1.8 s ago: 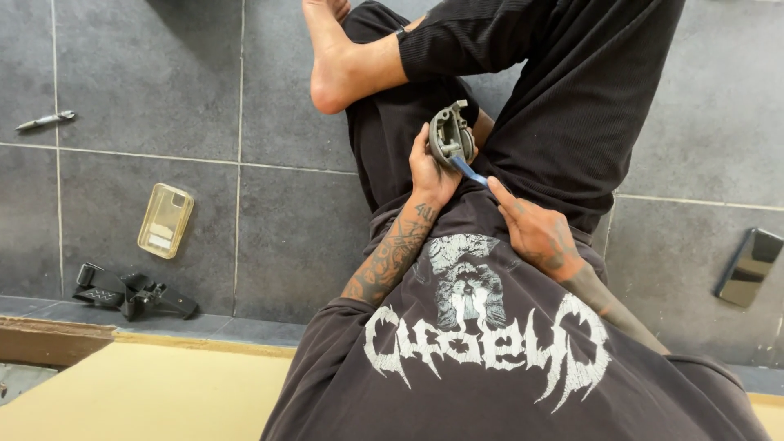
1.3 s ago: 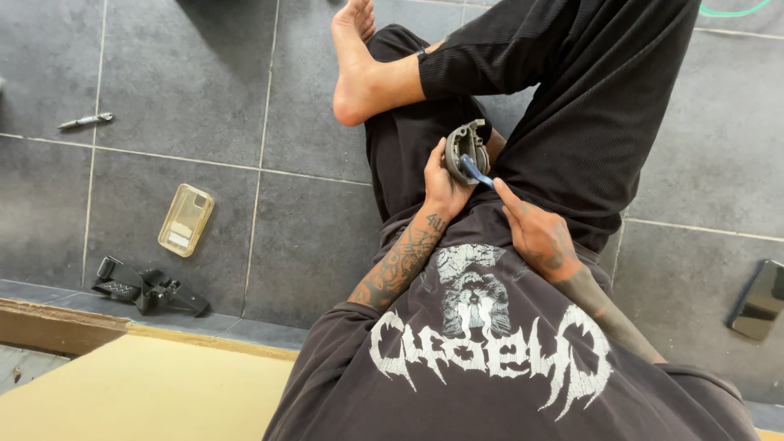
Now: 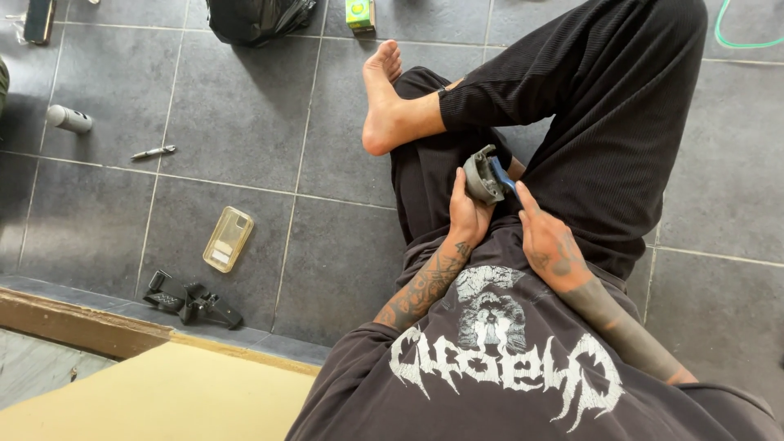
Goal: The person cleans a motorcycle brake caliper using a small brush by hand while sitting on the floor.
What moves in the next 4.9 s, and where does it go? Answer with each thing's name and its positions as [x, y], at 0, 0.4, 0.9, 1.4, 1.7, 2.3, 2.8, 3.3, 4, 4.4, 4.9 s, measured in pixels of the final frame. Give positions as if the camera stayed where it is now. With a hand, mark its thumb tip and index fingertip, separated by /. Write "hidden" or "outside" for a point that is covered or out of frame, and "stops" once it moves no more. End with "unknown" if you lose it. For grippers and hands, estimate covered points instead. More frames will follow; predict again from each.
small blue brush: [506, 181] [505, 166] [514, 202] [501, 176] [507, 202] [497, 189] [510, 183] [513, 183] [512, 188] [504, 199] [507, 196]
left hand: [461, 162]/[481, 159] [465, 162]/[483, 159] [462, 163]/[482, 160] [469, 166]/[488, 164] [460, 165]/[479, 160] [468, 167]/[487, 166] [468, 167]/[487, 167] [476, 167]/[495, 166] stops
right hand: [523, 213]/[521, 178] [519, 193]/[514, 159] [539, 236]/[530, 203] [524, 209]/[513, 176] [533, 237]/[523, 205] [522, 223]/[511, 191] [529, 218]/[524, 186] [530, 216]/[522, 188] [532, 219]/[528, 193] [529, 223]/[523, 196] [530, 224]/[524, 199]

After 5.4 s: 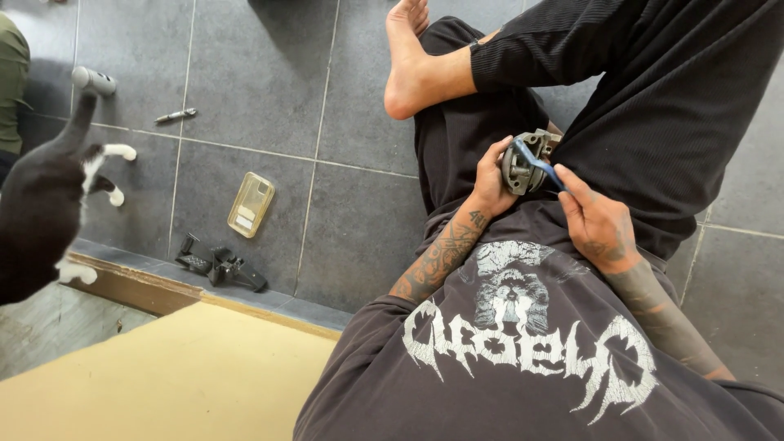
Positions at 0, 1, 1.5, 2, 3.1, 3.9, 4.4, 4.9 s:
gray metal brake caliper: [527, 163] [527, 161] [526, 163] [524, 163] [527, 161] [526, 155] [520, 147] [505, 140]
small blue brush: [541, 165] [537, 167] [550, 161] [564, 152] [544, 166] [532, 178] stops
left hand: [510, 136]/[540, 145] [512, 136]/[534, 140] [513, 135]/[534, 140] [510, 136]/[531, 142] [514, 134]/[537, 137] [511, 132]/[534, 135] [502, 132]/[525, 131] [479, 135]/[502, 126]
right hand: [561, 199]/[558, 170] [567, 194]/[562, 167] [572, 190]/[568, 163] [579, 188]/[576, 161] [564, 199]/[555, 171] [561, 206]/[552, 178] [562, 206]/[554, 177] [569, 205]/[561, 176]

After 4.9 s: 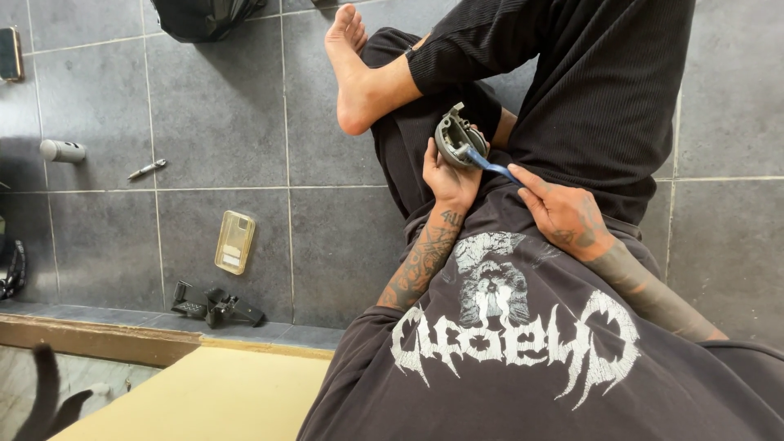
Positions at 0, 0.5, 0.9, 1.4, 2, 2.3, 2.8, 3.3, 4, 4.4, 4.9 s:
small blue brush: [494, 168] [486, 132] [474, 141] [473, 165] [497, 174] [498, 157] [480, 136] [479, 164] [500, 162] [490, 126] [482, 139]
right hand: [528, 190]/[515, 164] [511, 160]/[499, 131] [503, 165]/[487, 139] [505, 178]/[485, 153] [535, 203]/[521, 175] [526, 188]/[515, 158] [511, 160]/[499, 134] [507, 185]/[491, 159] [529, 190]/[519, 162] [515, 152]/[506, 126] [509, 167]/[494, 143]

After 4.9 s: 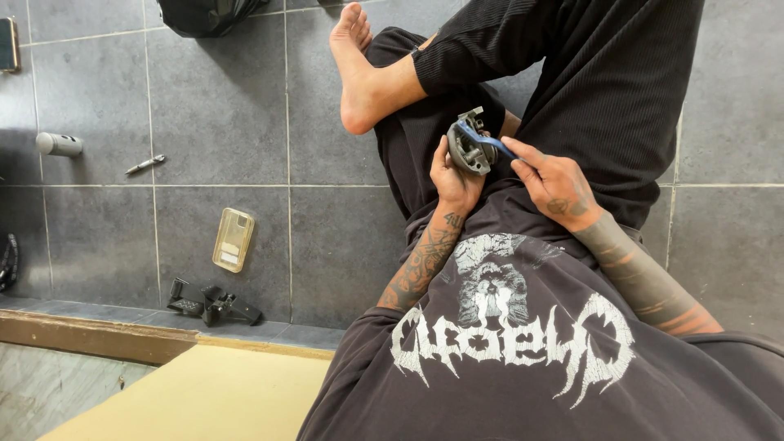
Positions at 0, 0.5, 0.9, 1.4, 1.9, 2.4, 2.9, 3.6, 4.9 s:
small blue brush: [488, 140] [498, 178] [506, 165] [494, 128] [484, 146] [507, 171] [500, 147] [493, 148] [483, 171]
right hand: [514, 168]/[500, 144] [532, 203]/[519, 176] [536, 191]/[527, 165] [520, 156]/[511, 132] [514, 168]/[498, 145] [536, 200]/[526, 174] [526, 177]/[519, 151] [522, 173]/[510, 148] [518, 189]/[503, 167]

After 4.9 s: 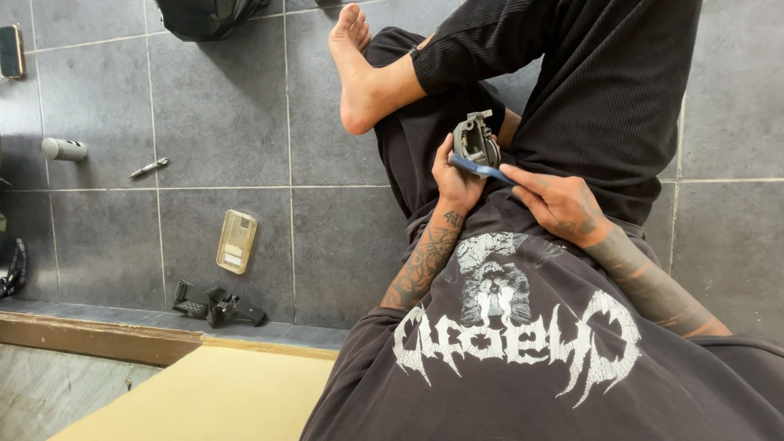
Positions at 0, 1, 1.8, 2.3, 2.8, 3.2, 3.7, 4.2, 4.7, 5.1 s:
small blue brush: [483, 169] [495, 177] [505, 179] [482, 166] [506, 169] [501, 181] [498, 169] [498, 158] [491, 126] [492, 131]
right hand: [518, 186]/[503, 164] [532, 200]/[518, 174] [540, 201]/[525, 177] [514, 185]/[497, 162] [537, 196]/[526, 168] [535, 204]/[522, 180] [529, 196]/[517, 170] [526, 193]/[515, 160] [515, 160]/[505, 124] [517, 165]/[503, 134]

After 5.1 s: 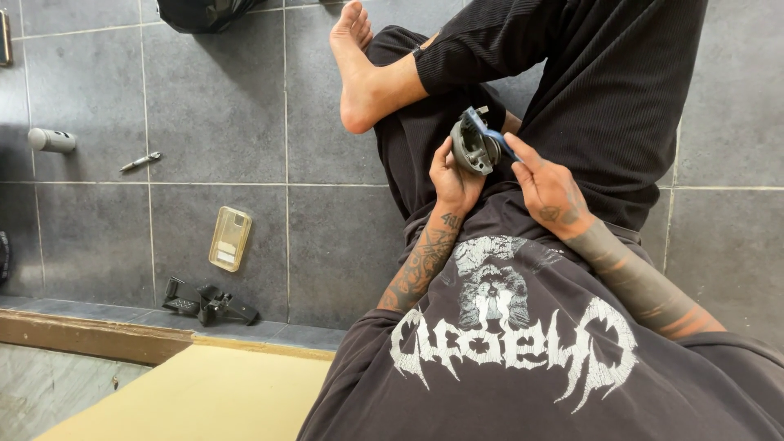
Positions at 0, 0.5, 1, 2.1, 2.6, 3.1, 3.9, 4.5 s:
small blue brush: [492, 134] [494, 138] [495, 176] [502, 166] [495, 130] [492, 141] [500, 165] [480, 146]
right hand: [516, 168]/[503, 136] [521, 168]/[506, 139] [531, 204]/[513, 176] [533, 200]/[520, 168] [520, 162]/[508, 132] [518, 167]/[504, 142] [532, 195]/[517, 166] [514, 170]/[499, 145]

